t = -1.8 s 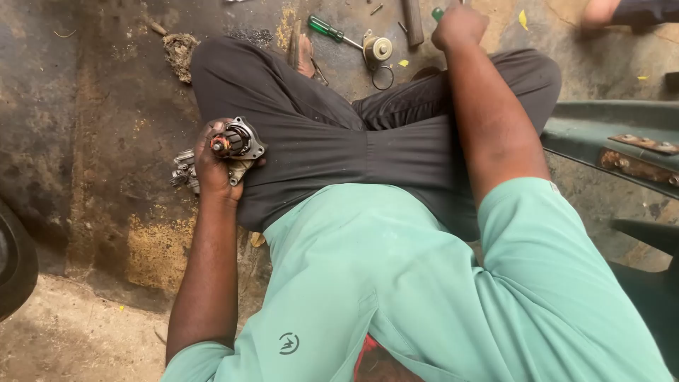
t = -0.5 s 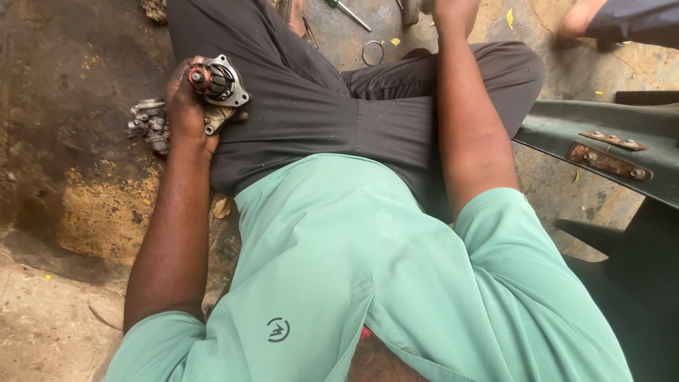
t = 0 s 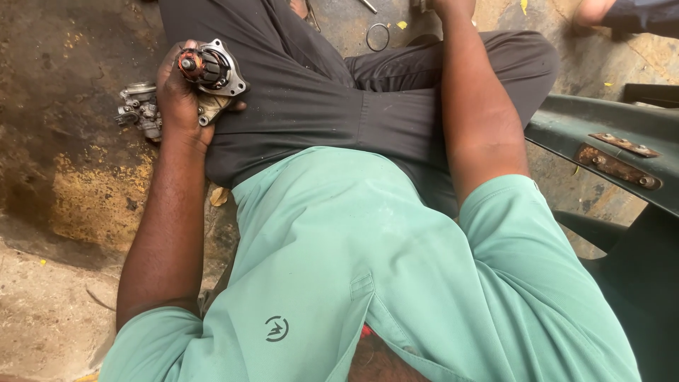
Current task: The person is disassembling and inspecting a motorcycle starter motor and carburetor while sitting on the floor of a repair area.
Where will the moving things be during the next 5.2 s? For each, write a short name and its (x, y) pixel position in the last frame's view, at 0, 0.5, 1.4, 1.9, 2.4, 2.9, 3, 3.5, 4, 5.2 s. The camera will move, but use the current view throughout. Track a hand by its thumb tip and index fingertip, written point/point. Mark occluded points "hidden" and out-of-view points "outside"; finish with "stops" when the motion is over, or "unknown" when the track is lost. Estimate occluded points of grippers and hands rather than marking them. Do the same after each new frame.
starter motor armature with metal end bracket: (212, 74) (214, 84) (216, 86) (211, 88) (225, 90) (226, 93) (227, 90) (231, 85) (221, 83) (223, 82)
thin black rubber O-ring: (378, 37) (378, 37) outside (229, 96) (207, 106) (212, 110) (214, 106) (220, 99) (213, 94) (217, 90)
left hand: (185, 43)/(202, 50) (186, 57)/(206, 60) (184, 58)/(205, 62) (183, 68)/(201, 67) (179, 73)/(209, 76) (175, 74)/(208, 76) (180, 71)/(211, 77) (202, 66)/(213, 66) (190, 68)/(208, 58) (189, 72)/(212, 54)

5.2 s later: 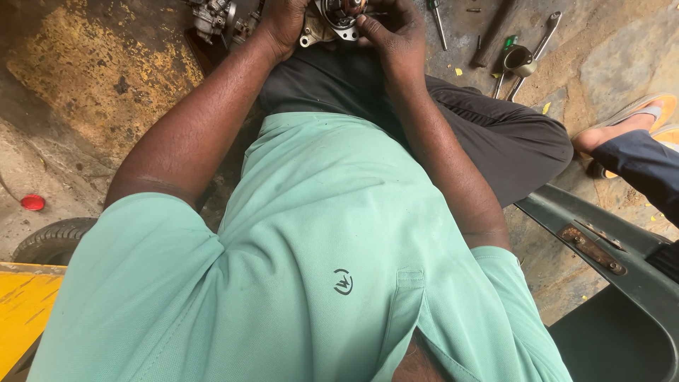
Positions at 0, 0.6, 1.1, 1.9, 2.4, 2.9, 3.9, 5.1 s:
starter motor armature with metal end bracket: (335, 16) (336, 14) (342, 21) (342, 28) (351, 16) (340, 19) (345, 17) (345, 41)
cylindrical metal motor housing: (519, 60) (519, 60) (519, 60) (519, 60) (519, 60) (519, 60) (519, 60) (460, 111)
left hand: outside outside outside outside outside outside (345, 24)/outside (358, 60)/(354, 22)
right hand: (361, 19)/(368, 3) (363, 21)/(367, 6) (369, 21)/(370, 10) (360, 48)/outside (359, 43)/outside (359, 35)/outside (352, 28)/outside (478, 98)/(477, 103)

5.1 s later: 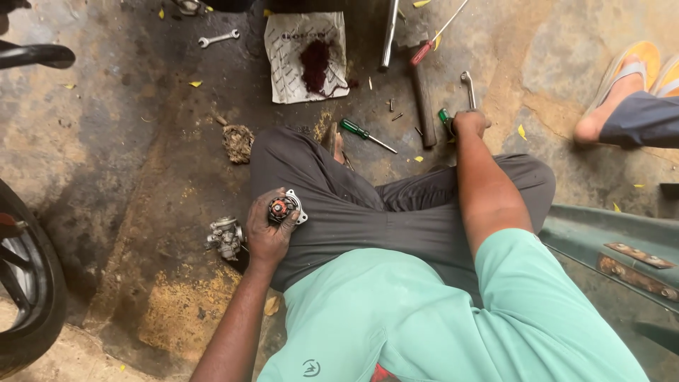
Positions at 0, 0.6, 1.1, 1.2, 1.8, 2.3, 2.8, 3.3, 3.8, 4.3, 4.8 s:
starter motor armature with metal end bracket: (283, 209) (278, 207) (273, 210) (273, 208) (269, 205) (268, 207) hidden hidden hidden hidden hidden
cylindrical metal motor housing: (456, 126) (472, 112) (558, 170) (563, 178) (547, 154) (340, 257) (273, 288) (279, 274) (282, 260) (287, 254) (291, 257)
left hand: (300, 212)/(281, 194) (295, 208)/(276, 190) (288, 212)/(270, 194) (288, 211)/(270, 193) (282, 206)/(265, 190) (279, 210)/(264, 193) (271, 206)/(257, 192) (273, 214)/(261, 199) (278, 215)/(263, 197) stops
right hand: (461, 108)/(466, 110) (492, 97)/(461, 81) (525, 162)/(580, 144) (533, 166)/(591, 159) (510, 147)/(553, 147) (314, 229)/(317, 189) (258, 252)/(248, 217) (255, 249)/(248, 211) (257, 242)/(251, 202) (260, 238)/(253, 198) (260, 241)/(249, 205)

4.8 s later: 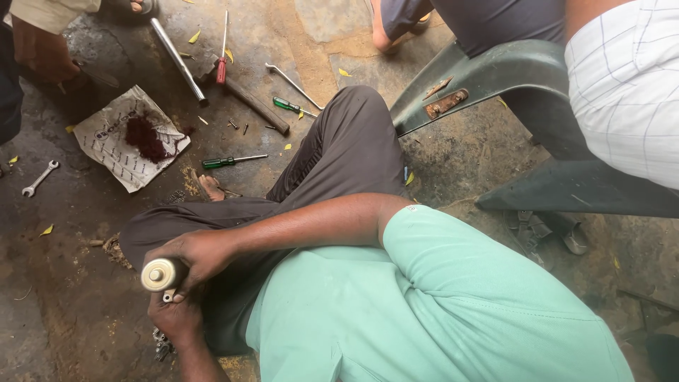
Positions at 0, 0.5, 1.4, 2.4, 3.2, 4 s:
starter motor armature with metal end bracket: hidden hidden hidden hidden (195, 283) (163, 265)
cylindrical metal motor housing: (161, 275) (177, 271) (185, 259) (183, 246) (203, 259) (200, 263)
left hand: (195, 274)/(175, 267) (200, 270)/(183, 263) (213, 263)/(136, 279) (202, 264)/(162, 270) (202, 272)/(191, 261) (177, 278)/(146, 262)
right hand: (179, 302)/(149, 279) (191, 298)/(160, 273) (200, 279)/(171, 250) (193, 269)/(168, 244) (206, 287)/(170, 274) (205, 252)/(164, 226)

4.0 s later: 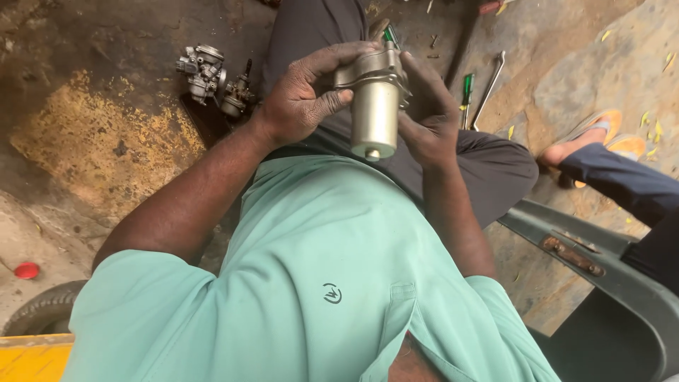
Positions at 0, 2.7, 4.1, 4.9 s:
starter motor armature with metal end bracket: (361, 70) (312, 82) (335, 112) (329, 124)
cylindrical metal motor housing: (375, 115) (350, 48) (380, 113) (370, 120)
left hand: (354, 95)/(367, 52) (299, 21)/(326, 28) (357, 66)/(354, 62) (352, 73)/(358, 78)
right hand: (385, 113)/(406, 56) (356, 80)/(373, 25) (345, 109)/(400, 42) (346, 134)/(397, 68)

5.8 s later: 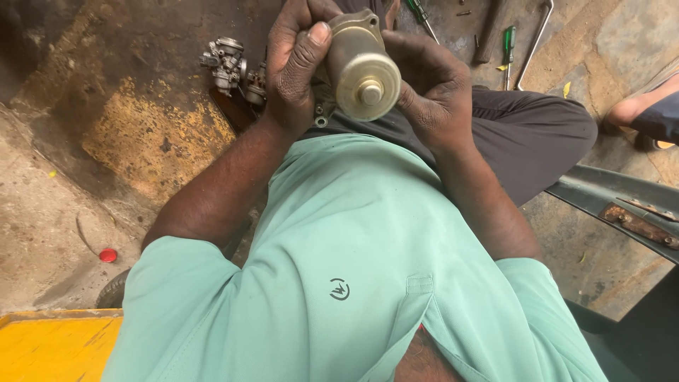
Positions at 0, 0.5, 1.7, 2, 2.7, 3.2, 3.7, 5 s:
starter motor armature with metal end bracket: (324, 102) (331, 91) (308, 72) (305, 59) (317, 64) (312, 65) (312, 70) (300, 30)
cylindrical metal motor housing: (363, 72) (363, 43) (335, 56) (329, 46) (339, 53) (332, 54) (333, 57) (328, 20)
small dark screw: hidden hidden hidden hidden (453, 50) (446, 40) (440, 35) (417, 40)
small dark screw: (464, 14) (464, 14) (464, 14) (464, 14) (464, 14) (475, 1) (468, 3) (398, 43)
small dark screw: outside outside outside outside outside (461, 4) (462, 10) (402, 43)
left hand: (324, 34)/(341, 28) (315, 13)/(340, 15) (309, 28)/(305, 41) (306, 18)/(305, 31) (313, 23)/(310, 36) (311, 28)/(312, 38) (313, 33)/(314, 42) (298, 6)/(293, 0)
right hand: (380, 91)/(393, 33) (394, 65)/(379, 39) (456, 69)/(462, 64) (456, 67)/(458, 62) (452, 50)/(455, 47) (457, 35)/(457, 33) (437, 37)/(442, 35) (425, 12)/(420, 14)

